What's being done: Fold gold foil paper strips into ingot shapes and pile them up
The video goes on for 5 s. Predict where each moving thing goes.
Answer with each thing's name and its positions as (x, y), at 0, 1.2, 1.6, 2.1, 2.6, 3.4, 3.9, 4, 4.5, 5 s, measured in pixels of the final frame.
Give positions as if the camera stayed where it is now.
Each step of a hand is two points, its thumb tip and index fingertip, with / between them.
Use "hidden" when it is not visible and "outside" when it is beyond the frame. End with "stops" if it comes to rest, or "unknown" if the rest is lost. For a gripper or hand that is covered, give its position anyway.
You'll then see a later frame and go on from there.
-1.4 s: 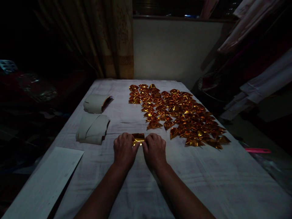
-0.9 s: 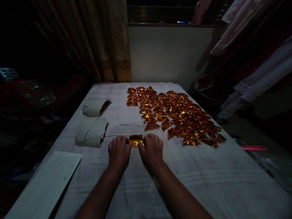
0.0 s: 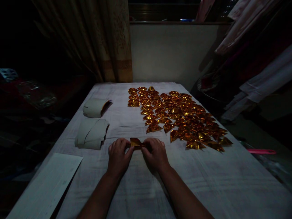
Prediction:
gold foil paper strip: (136, 143) (135, 153) (133, 164) (138, 144) (132, 148) stops
left hand: (131, 146)/(130, 145) (133, 144)/(130, 146) (137, 150)/(135, 153) (138, 154)/(140, 147) (129, 157)/(134, 155) (130, 152)/(128, 157) (129, 152)/(127, 150) (129, 152)/(127, 149) (132, 152)/(128, 148) (126, 144)/(124, 135)
right hand: (145, 147)/(143, 145) (146, 145)/(143, 138) (142, 156)/(134, 153) (146, 149)/(141, 144) (141, 154)/(138, 153) (142, 148)/(142, 151) (138, 150)/(140, 147) (138, 149)/(140, 146) (144, 147)/(144, 147) (143, 149)/(141, 141)

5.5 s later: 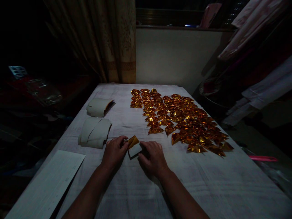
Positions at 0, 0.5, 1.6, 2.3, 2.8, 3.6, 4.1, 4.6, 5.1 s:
gold foil paper strip: (134, 147) (134, 148) (136, 149) (133, 152) (137, 152) (141, 158) (142, 155) (141, 150) (141, 154)
left hand: (126, 143)/(128, 139) (126, 143)/(128, 139) (128, 148)/(129, 146) (129, 148)/(133, 144) (131, 152)/(137, 146) (136, 161)/(141, 155) (139, 161)/(139, 163) (137, 155)/(139, 151) (141, 165)/(146, 157)
right hand: (142, 154)/(139, 143) (143, 152)/(139, 142) (147, 150)/(142, 149) (148, 147)/(143, 143) (147, 148)/(141, 139) (141, 164)/(140, 156) (145, 161)/(143, 162) (146, 153)/(146, 155) (146, 152)/(146, 154)

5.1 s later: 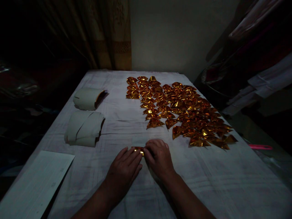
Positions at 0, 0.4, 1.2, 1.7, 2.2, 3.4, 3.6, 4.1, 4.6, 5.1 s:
gold foil paper strip: (139, 151) (139, 151) (138, 151) (140, 151) (139, 150) (141, 146) (141, 147) (140, 147) (144, 146) (141, 146)
left hand: (139, 164)/(145, 154) (139, 163)/(144, 154) (132, 166)/(138, 157) (130, 164)/(137, 157) (135, 155)/(135, 155) (137, 150)/(134, 154) (136, 149)/(134, 154) (134, 149)/(134, 151) (140, 152)/(140, 153) (137, 152)/(140, 150)
right hand: (145, 149)/(144, 151) (146, 148)/(145, 148) (146, 149)/(144, 149) (145, 150)/(146, 149) (143, 159)/(140, 156) (142, 148)/(144, 150) (142, 148)/(144, 150) (145, 149)/(143, 149) (154, 149)/(146, 145) (145, 148)/(140, 145)

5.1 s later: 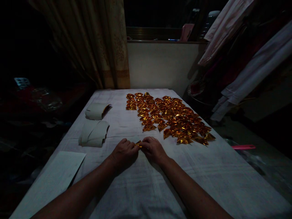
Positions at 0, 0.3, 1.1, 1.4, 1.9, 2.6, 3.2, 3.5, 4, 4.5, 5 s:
gold foil paper strip: (139, 145) (136, 151) (135, 149) (135, 149) (136, 148) (135, 148) (137, 150) (137, 149) (137, 147) (138, 143) (137, 141)
left hand: (135, 149)/(138, 148) (133, 153)/(135, 154) (132, 157)/(137, 153) (132, 157)/(137, 151) (133, 158)/(137, 153) (132, 158)/(136, 153) (135, 150)/(135, 150) (136, 149)/(134, 152) (135, 149)/(135, 149) (133, 143)/(134, 145) (133, 141)/(133, 141)
right hand: (142, 147)/(138, 144) (139, 153)/(139, 154) (139, 147)/(140, 150) (139, 147)/(140, 149) (141, 146)/(140, 148) (141, 150)/(138, 149) (139, 154)/(137, 149) (138, 153)/(138, 149) (137, 149)/(138, 148) (141, 144)/(140, 145) (142, 141)/(141, 142)

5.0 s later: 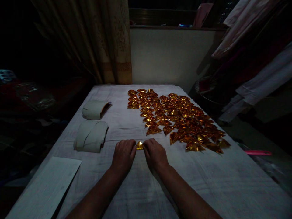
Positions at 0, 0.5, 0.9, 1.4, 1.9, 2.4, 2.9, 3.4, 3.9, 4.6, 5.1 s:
gold foil paper strip: (139, 145) (138, 146) (141, 146) (143, 147) (142, 154) (137, 154) (136, 150) (137, 148) (134, 151) stops
left hand: (134, 147)/(135, 146) (132, 148)/(133, 148) (135, 153)/(140, 146) (139, 148)/(142, 145) (140, 155)/(139, 157) (132, 155)/(136, 156) (130, 157)/(135, 157) (131, 155)/(138, 154) (131, 163)/(137, 156) (130, 167)/(138, 155) (130, 167)/(138, 159)
right hand: (144, 146)/(143, 147) (141, 157)/(140, 143) (143, 155)/(142, 143) (149, 152)/(146, 144) (149, 151)/(143, 144) (143, 155)/(138, 150) (144, 158)/(138, 146) (141, 155)/(136, 151) (139, 156)/(138, 156) (138, 152)/(139, 153) (136, 153)/(139, 151)

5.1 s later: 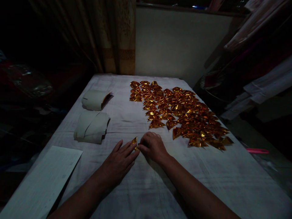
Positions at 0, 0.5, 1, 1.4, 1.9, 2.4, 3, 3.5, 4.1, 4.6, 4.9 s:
gold foil paper strip: (136, 145) (137, 145) (140, 143) (142, 143) (142, 144) (141, 144) (142, 144) (141, 144) (141, 140) stops
left hand: (132, 159)/(140, 152) (133, 160)/(138, 154) (140, 149)/(141, 149) (139, 147)/(140, 149) (140, 150)/(143, 148) (140, 151)/(144, 148) (142, 150)/(143, 149) (140, 151)/(143, 150) (138, 141)/(139, 140) stops
right hand: (138, 146)/(142, 145) (145, 138)/(142, 136) (148, 144)/(145, 140) (145, 144)/(143, 145) (143, 151)/(142, 151) (143, 148)/(143, 148) (143, 150)/(139, 147) (143, 151)/(139, 147) (144, 141)/(144, 144) (143, 143)/(140, 139) (141, 144)/(140, 136)

